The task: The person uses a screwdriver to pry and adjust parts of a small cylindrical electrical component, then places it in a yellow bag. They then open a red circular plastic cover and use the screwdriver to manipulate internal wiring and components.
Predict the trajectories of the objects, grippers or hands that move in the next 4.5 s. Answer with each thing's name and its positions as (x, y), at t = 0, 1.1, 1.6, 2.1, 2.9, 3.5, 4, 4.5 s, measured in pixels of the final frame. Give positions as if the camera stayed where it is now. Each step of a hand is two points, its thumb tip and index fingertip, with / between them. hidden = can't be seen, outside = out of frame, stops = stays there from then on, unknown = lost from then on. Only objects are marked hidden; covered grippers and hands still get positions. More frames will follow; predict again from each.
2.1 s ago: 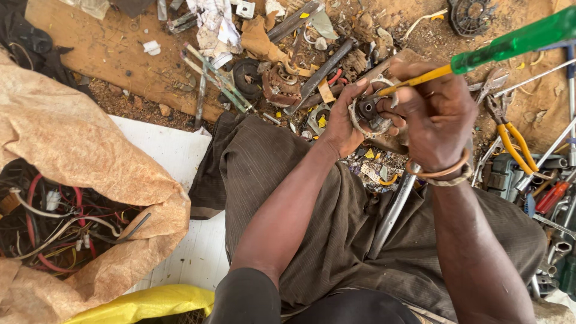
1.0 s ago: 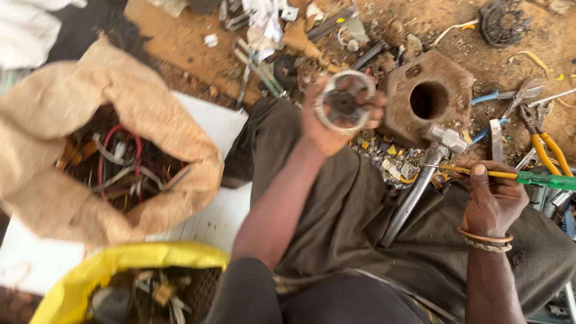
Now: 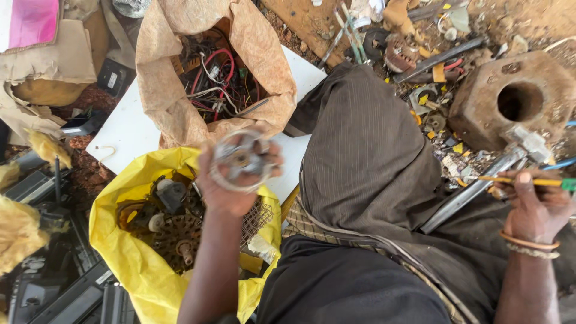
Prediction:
green-handled screwdriver with yellow shaft: (549, 183) (367, 192) (292, 177) (423, 167) (451, 148) (437, 87) (444, 84) (451, 81)
round silver motor end cap: (241, 160) (175, 205) (172, 207) hidden hidden hidden hidden hidden
rusty motor with shaft: (400, 54) (400, 54) (400, 54) (400, 54) (413, 42) (424, 32) (508, 68) outside
left hand: (199, 147)/(258, 132) (202, 214)/(141, 188) (206, 204)/(132, 199) outside (435, 24)/(411, 0) (432, 12)/(429, 12) (517, 40)/(533, 39) (529, 34)/(522, 14)
right hand: (523, 178)/(519, 182) (365, 194)/(352, 170) (286, 195)/(281, 163) (410, 190)/(420, 163) (439, 166)/(443, 151) (431, 99)/(441, 83) (542, 61)/(519, 58) outside

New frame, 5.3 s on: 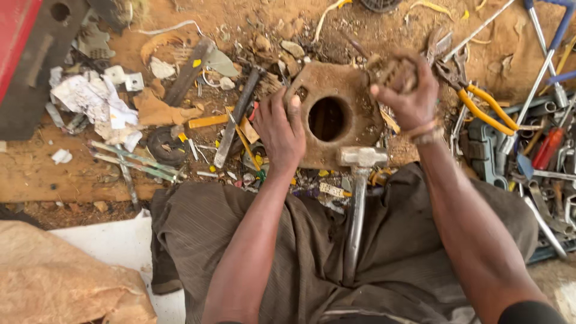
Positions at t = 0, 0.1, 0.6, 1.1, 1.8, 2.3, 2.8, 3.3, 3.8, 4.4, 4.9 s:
rusty motor with shaft: (394, 75) (398, 79) (402, 101) (459, 141) (419, 263) (359, 281) outside outside hidden hidden hidden
left hand: (294, 103)/(283, 89) (295, 102)/(283, 89) (294, 103)/(282, 91) (314, 123)/(306, 110) (408, 305)/(404, 274) outside outside outside outside outside (339, 226)/(334, 216)
right hand: (373, 91)/(397, 61) (377, 97)/(400, 65) (386, 99)/(400, 71) (486, 135)/(458, 116) (460, 238)/(409, 219) (382, 243)/(363, 230) outside outside outside/(290, 323) (342, 311)/(348, 282) (341, 319)/(346, 287)

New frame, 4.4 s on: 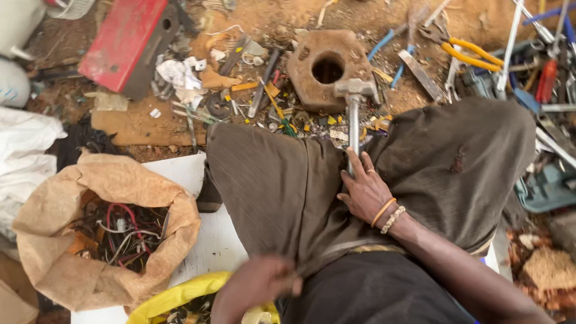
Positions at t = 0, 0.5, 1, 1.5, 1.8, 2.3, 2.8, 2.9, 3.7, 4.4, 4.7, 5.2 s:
blue T-handle socket wrench: (511, 40) (511, 40) (511, 40) (511, 40) (511, 40) (511, 40) (511, 40) (511, 40) (511, 40) (522, 1) outside outside
left hand: (299, 285)/(286, 278) (331, 125)/(327, 120) (295, 79)/(290, 74) (308, 70)/(295, 64) (311, 70)/(297, 65) (312, 76)/(298, 63) (329, 66)/(323, 55) (391, 90)/(397, 81) (363, 52)/(358, 54) (303, 44)/(291, 49) (305, 38)/(293, 45) (302, 43)/(290, 50)
right hand: (340, 199)/(344, 176) (339, 206)/(341, 178) (349, 178)/(346, 162) (366, 21)/(358, 5) (376, 35)/(372, 24) (368, 9)/(370, 8) (557, 116)/(564, 93) (572, 151)/outside (571, 92)/(575, 92) (531, 17)/(536, 20) (520, 10)/(515, 28) outside

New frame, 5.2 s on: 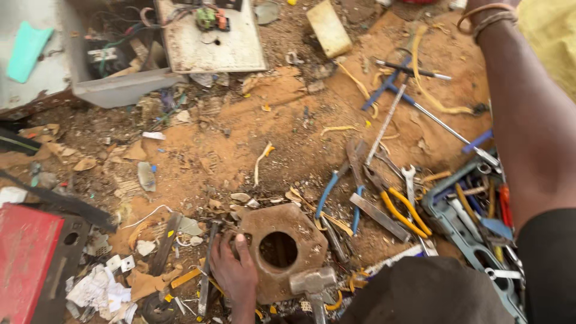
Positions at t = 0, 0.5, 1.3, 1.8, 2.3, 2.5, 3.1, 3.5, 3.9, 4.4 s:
blue T-handle socket wrench: (419, 111) (391, 110) (444, 17) (445, 13) (448, 8) (450, 4) (399, 8) (374, 10) (359, 136) (505, 134)
red rice cooker body: (419, 2) (433, 22) outside outside outside outside outside outside (345, 45) (344, 119)
left hand: (239, 238)/(229, 235) (238, 239)/(227, 237) (240, 242)/(229, 236) (238, 237)/(227, 234) (238, 238)/(228, 235) (238, 239)/(225, 236) (237, 240)/(226, 234) (235, 240)/(224, 233) (235, 244)/(219, 236) (228, 247)/(215, 240)
right hand: outside (414, 148)/(416, 153) (436, 48)/(433, 49) (403, 18)/(402, 15) outside (440, 20)/(429, 16) outside (366, 28)/(354, 31) (385, 194)/(384, 209) (505, 198)/(517, 183)

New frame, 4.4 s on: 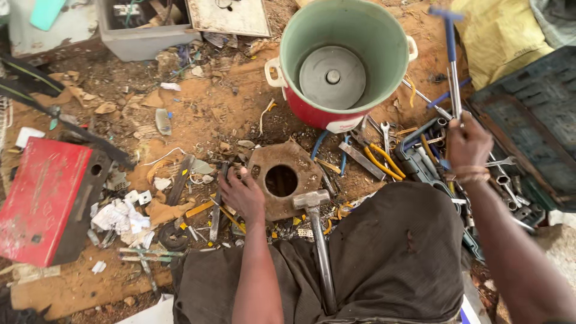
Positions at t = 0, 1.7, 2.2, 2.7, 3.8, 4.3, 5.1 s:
blue T-handle socket wrench: (453, 67) hidden hidden hidden (463, 118) stops
red rice cooker body: (340, 67) hidden hidden hidden (250, 145) (284, 170) (284, 171)
metal-handled hammer: (320, 245) (320, 245) (320, 245) (320, 245) (352, 232) (362, 151) (360, 140)
dark steel chisel bar: (218, 202) (218, 202) (218, 190) (183, 202) (192, 203) stops
left hand: (244, 170)/(230, 169) (235, 217)/(208, 199) (220, 214)/(214, 214) (156, 229)/(135, 229) (289, 142)/(271, 122) (339, 199)/(323, 175) (299, 195)/(284, 181)

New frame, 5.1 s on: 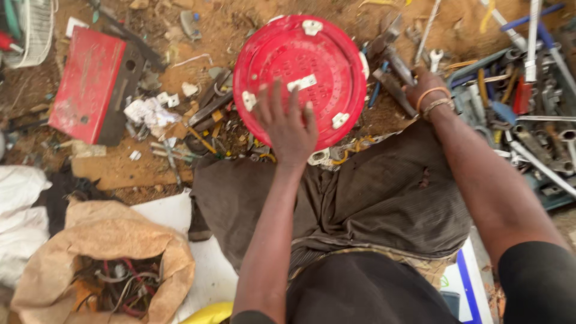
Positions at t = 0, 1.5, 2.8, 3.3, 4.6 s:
green-handled screwdriver with yellow shaft: (203, 142) (203, 142) hidden (188, 131) (415, 34)
metal-handled hammer: (398, 65) (408, 72) (408, 72) (408, 72) (417, 44)
left hand: (306, 101)/(292, 83) (293, 79)/(279, 72) (190, 117)/(186, 122) (164, 107)/(155, 107) (328, 78)/(311, 62)
right hand: (402, 86)/(413, 72) (458, 82)/(463, 76) (294, 152)/(295, 133) (321, 168)/(323, 157) (406, 76)/(420, 62)

